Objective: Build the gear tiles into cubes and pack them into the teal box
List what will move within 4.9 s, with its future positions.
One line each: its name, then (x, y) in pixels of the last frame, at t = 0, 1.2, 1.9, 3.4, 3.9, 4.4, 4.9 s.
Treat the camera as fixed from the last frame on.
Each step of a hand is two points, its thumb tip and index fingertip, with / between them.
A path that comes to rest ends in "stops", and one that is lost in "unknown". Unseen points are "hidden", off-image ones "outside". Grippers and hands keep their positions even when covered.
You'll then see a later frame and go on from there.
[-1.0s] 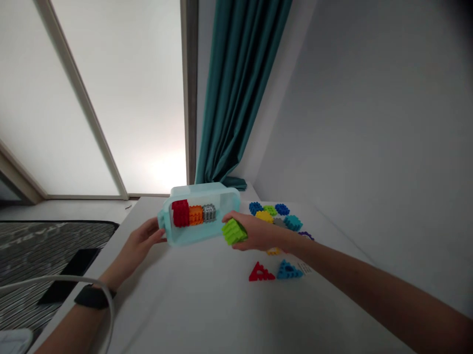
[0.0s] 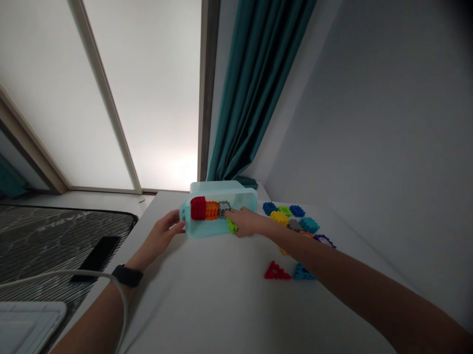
thick stack of lime green gear tiles: (233, 226) (233, 238) (231, 233) (238, 221) stops
left hand: (186, 222)/(189, 212) (226, 242)/(218, 229) (226, 230)/(229, 223) (240, 225)/(235, 209) (238, 230)/(236, 219) (235, 228)/(240, 221) (234, 226)/(234, 219)
right hand: (236, 235)/(226, 220) (231, 250)/(227, 228) (232, 248)/(234, 217) (251, 233)/(243, 223) (246, 238)/(242, 222) (247, 238)/(240, 223) (242, 243)/(233, 228)

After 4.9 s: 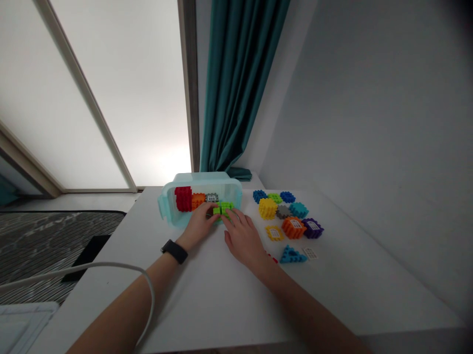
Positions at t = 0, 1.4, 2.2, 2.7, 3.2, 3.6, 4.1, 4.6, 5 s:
thick stack of lime green gear tiles: (225, 208) (223, 206) (223, 203) (223, 203) stops
left hand: (220, 216)/(220, 209) (210, 215)/(211, 209) stops
right hand: (228, 231)/(219, 217) (223, 227)/(218, 222) (223, 220)/(219, 217) (221, 223)/(216, 216) (223, 220)/(219, 218) (225, 225)/(217, 216) (226, 222)/(220, 217) (220, 219)/(216, 215) (224, 223)/(219, 212)

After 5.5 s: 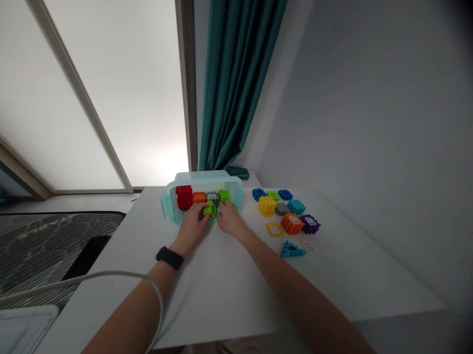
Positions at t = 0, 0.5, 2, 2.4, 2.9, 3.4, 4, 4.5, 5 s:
thin stack of lime green gear tiles: (210, 209) (210, 209) (212, 209) (219, 209) (219, 215) (216, 215) (214, 206) (202, 189) (198, 192)
left hand: (209, 214)/(210, 207) (208, 214)/(210, 207) (212, 212)/(210, 206) (216, 212)/(212, 203) (220, 214)/(220, 209) (220, 217)/(218, 209) (181, 214)/(180, 207) (176, 211)/(177, 205) (175, 211)/(177, 204)
right hand: (220, 214)/(216, 207) (220, 215)/(215, 206) (217, 225)/(213, 207) (222, 218)/(217, 206) (223, 222)/(217, 211) (223, 223)/(216, 215) (218, 210)/(217, 205) (208, 194)/(203, 187) (201, 196)/(196, 190)

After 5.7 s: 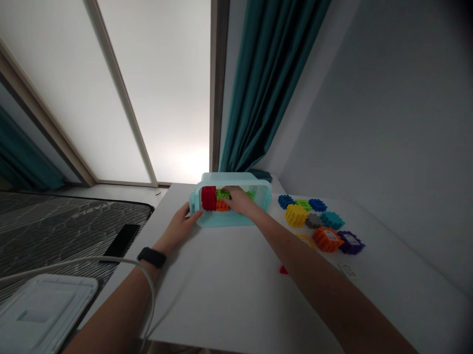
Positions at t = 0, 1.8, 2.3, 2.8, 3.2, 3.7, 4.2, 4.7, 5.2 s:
lime green gear tiles: (302, 205) (302, 205) (302, 205) (309, 199) (320, 200) (232, 197) (224, 190) stops
right hand: (221, 200)/(220, 192) (317, 207)/(310, 203) (311, 213)/(304, 205) (316, 208)/(309, 200) (323, 213)/(323, 203) (235, 208)/(233, 199) (225, 196)/(223, 190) (224, 192)/(223, 186) (224, 192)/(226, 186)

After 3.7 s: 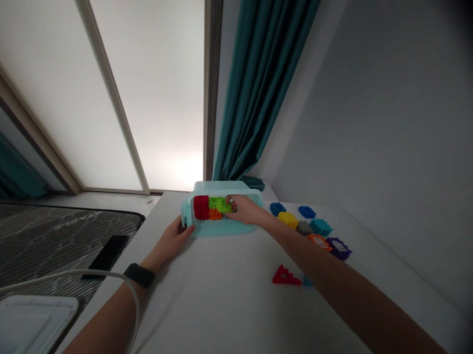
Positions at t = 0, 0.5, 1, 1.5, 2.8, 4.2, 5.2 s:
lime green gear tiles: (224, 206) (216, 198) stops
stack of yellow gear tiles: (287, 219) (287, 219) (287, 219) (287, 219) (284, 217) (229, 201) (228, 200)
right hand: (227, 217)/(225, 208) (217, 204)/(215, 198) (216, 200)/(216, 194) (216, 201)/(218, 194) (274, 222)/(287, 202) (225, 208)/(223, 198) (230, 205)/(226, 192)

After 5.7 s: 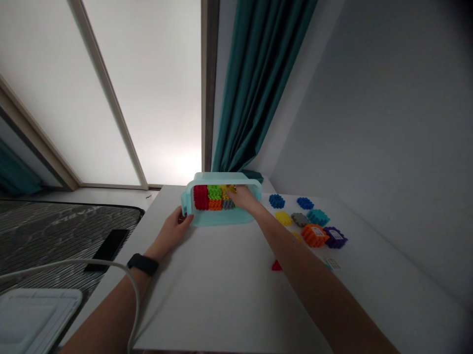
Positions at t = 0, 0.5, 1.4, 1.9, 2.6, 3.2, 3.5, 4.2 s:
yellow gear tile: (284, 218) (284, 218) (284, 218) (289, 220) (275, 227) (232, 217) (237, 221) (234, 223)
left hand: (194, 216)/(192, 215) (194, 216)/(193, 215) (240, 233)/(243, 229) (286, 228)/(288, 219) (275, 235)/(270, 228) (226, 229)/(223, 218) (232, 225)/(231, 220) (225, 223)/(227, 219)
right hand: (228, 192)/(226, 186) (232, 194)/(228, 184) (302, 224)/(290, 220) (314, 227)/(302, 220) (299, 237)/(289, 225) (240, 222)/(232, 220) (241, 224)/(236, 223) (241, 224)/(240, 223)

